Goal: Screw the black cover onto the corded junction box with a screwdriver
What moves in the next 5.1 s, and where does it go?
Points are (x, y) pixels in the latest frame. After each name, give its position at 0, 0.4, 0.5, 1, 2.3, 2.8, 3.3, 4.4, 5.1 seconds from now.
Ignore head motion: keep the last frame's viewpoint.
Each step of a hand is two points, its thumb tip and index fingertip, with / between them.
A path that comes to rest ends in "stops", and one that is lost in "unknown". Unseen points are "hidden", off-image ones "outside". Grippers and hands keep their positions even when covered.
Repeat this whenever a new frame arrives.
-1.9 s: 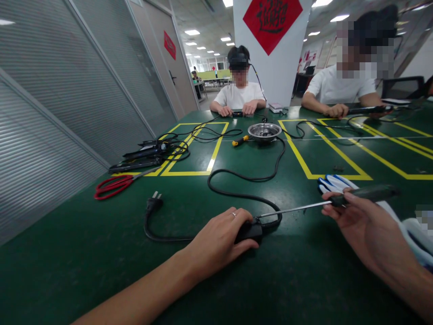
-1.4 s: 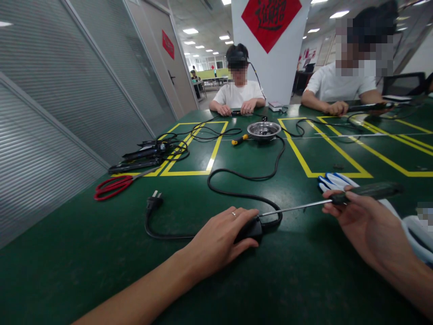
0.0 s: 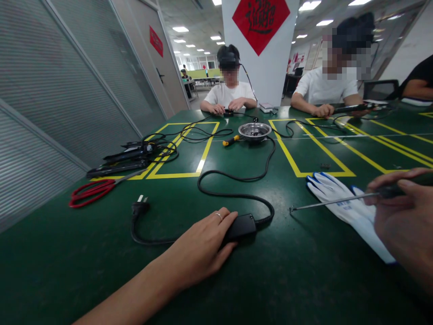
long screwdriver with dark green handle: (379, 193) (344, 197) (333, 198) (319, 205) (317, 206) (317, 205) (321, 203) (322, 203) (342, 198)
black junction box cover: (238, 226) (251, 225) stops
black junction box base shell: (239, 237) (252, 236) (252, 236) (250, 233) (251, 234) (251, 234) (250, 234) (251, 233) (255, 233)
black power cord with circuit board: (237, 230) (250, 229) stops
small black screw: (291, 211) (259, 217) (247, 220) (241, 226) (240, 231) (242, 228) hidden hidden hidden
left hand: (232, 245)/(243, 217) (244, 246)/(247, 219) (245, 247)/(246, 221) (244, 250)/(245, 225) (235, 241)/(238, 234) (238, 234)/(241, 237) (241, 242)/(241, 229) (240, 240)/(245, 234) (252, 242)/(265, 224)

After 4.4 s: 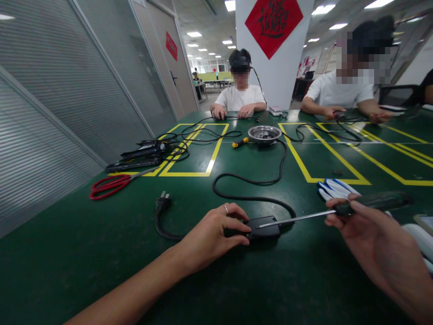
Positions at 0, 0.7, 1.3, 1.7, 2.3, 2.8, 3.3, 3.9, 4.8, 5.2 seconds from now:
long screwdriver with dark green handle: (337, 210) (360, 206) (360, 198) (373, 197) (351, 203) (335, 208) (344, 229) (336, 238) (339, 217) (339, 217)
black junction box cover: (260, 226) (263, 226) (266, 229) (262, 228) (260, 228) (261, 228) (224, 201) (225, 199) (304, 219) (311, 210)
black junction box base shell: (261, 236) (266, 236) (270, 239) (264, 239) (261, 239) (263, 239) (228, 207) stops
black power cord with circuit board: (260, 230) (261, 231) (262, 233) (261, 232) (259, 233) (260, 233) (223, 203) (223, 202) (226, 202) (226, 198)
left hand: (251, 242)/(255, 236) (262, 245)/(276, 227) (267, 243)/(277, 225) (266, 245)/(268, 210) (260, 250)/(263, 220) (265, 249)/(265, 218) (228, 207)/(223, 194) (231, 204)/(225, 195) (231, 210)/(225, 193) (228, 202)/(222, 195)
right hand: (352, 202)/(345, 200) (381, 200)/(395, 184) (411, 193)/outside (431, 188)/outside unknown

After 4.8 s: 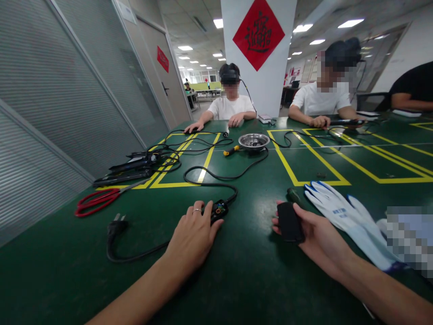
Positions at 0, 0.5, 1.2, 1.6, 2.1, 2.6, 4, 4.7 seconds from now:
black junction box cover: (290, 222) (297, 213) (286, 206) (294, 210) (294, 210) (294, 210) (288, 209) (286, 207)
black junction box base shell: (219, 216) (219, 214) (219, 214) (213, 216) (246, 223) (251, 241) hidden (232, 249)
black power cord with circuit board: (217, 210) (217, 207) (214, 204) (202, 192) (206, 194) (244, 228) (233, 239) (229, 241)
left hand: (222, 218)/(217, 201) (219, 210)/(214, 204) (215, 205)/(211, 201) (204, 195)/(200, 193) (207, 197)/(203, 194) (239, 236)/(238, 223) (239, 252)/(258, 228) (237, 232)/(243, 215)
right hand: (294, 204)/(279, 204) (299, 199)/(287, 200) (283, 212)/(278, 196) (237, 223)/(224, 206) (258, 234)/(248, 218) (276, 233)/(265, 213) (288, 217)/(288, 199) (288, 216)/(293, 193)

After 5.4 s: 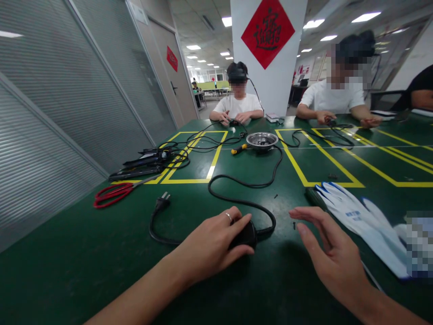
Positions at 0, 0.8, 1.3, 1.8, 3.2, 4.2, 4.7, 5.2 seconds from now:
long screwdriver with dark green handle: (325, 215) (333, 223) (333, 191) (328, 193) (327, 205) (365, 203) (371, 202) (318, 212)
black junction box cover: (242, 234) (245, 237) (245, 235) (244, 237) (244, 236) (242, 233) (249, 227) (257, 229)
black junction box base shell: (244, 245) (247, 246) (246, 245) (245, 246) (245, 246) (243, 244) (251, 237) (258, 240)
black power cord with circuit board: (240, 238) (241, 240) (242, 239) (242, 240) (242, 240) (241, 237) (249, 232) (257, 234)
small black screw: (276, 196) (276, 196) (276, 196) (268, 197) (253, 225) hidden hidden hidden
small black screw: (294, 226) (294, 226) (294, 226) (294, 226) (294, 226) (294, 226) (293, 228) (245, 233)
left hand: (250, 250)/(255, 217) (258, 252)/(255, 213) (246, 252)/(254, 234) (247, 253)/(255, 233) (248, 254)/(255, 234) (247, 256)/(250, 222) (247, 247)/(251, 218) (254, 251)/(253, 223)
right hand: (301, 232)/(298, 214) (317, 208)/(323, 206) (338, 193)/(337, 185) (333, 193)/(331, 187) (335, 197)/(332, 193) (375, 188)/(383, 191) (378, 187)/(386, 190) (325, 203)/(320, 201)

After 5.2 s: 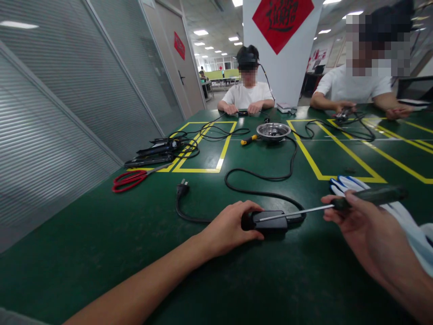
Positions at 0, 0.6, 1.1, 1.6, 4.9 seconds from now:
left hand: (265, 239)/(264, 213) (265, 240)/(264, 213) (265, 241)/(264, 213) (257, 225)/(260, 227) (267, 237)/(269, 209)
right hand: (345, 195)/(338, 193) (344, 196)/(339, 195) (340, 197)/(336, 196) (348, 195)/(340, 189) (370, 212)/(429, 169)

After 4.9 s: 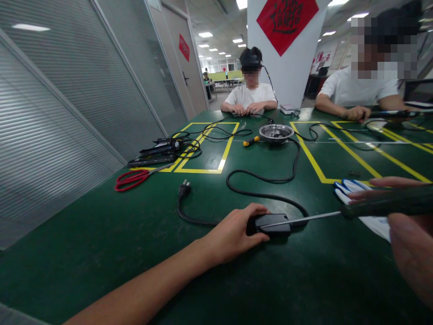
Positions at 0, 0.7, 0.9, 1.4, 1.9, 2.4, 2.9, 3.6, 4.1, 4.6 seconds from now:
long screwdriver with dark green handle: (345, 212) (352, 236) (353, 238) (365, 237) stops
black junction box cover: (272, 222) (239, 197) (230, 194) (227, 191) (238, 192) (279, 222) (313, 213) (304, 190) (309, 196) (309, 196)
black junction box base shell: (273, 233) (242, 204) (232, 200) (229, 196) (241, 200) (227, 200) (230, 200) (231, 197) (228, 200) (246, 209)
black power cord with circuit board: (271, 227) (238, 200) (229, 196) (225, 193) (236, 196) (226, 194) (228, 194) (225, 188) (219, 176) (222, 178)
left hand: (269, 241)/(272, 212) (239, 203)/(236, 187) (231, 202)/(226, 191) (233, 193)/(224, 188) (247, 198)/(238, 183) (264, 222)/(257, 204) (236, 199)/(227, 187) (232, 190)/(224, 182) (225, 180)/(217, 173) (227, 182)/(220, 175)
right hand: (380, 219)/outside (331, 199)/(329, 193) (325, 206)/(329, 195) (347, 222)/(353, 186) (311, 261)/(300, 228) (299, 214)/(282, 203) (326, 195)/(300, 197) (289, 192)/(293, 183) (268, 197)/(258, 184) (256, 213)/(252, 214)

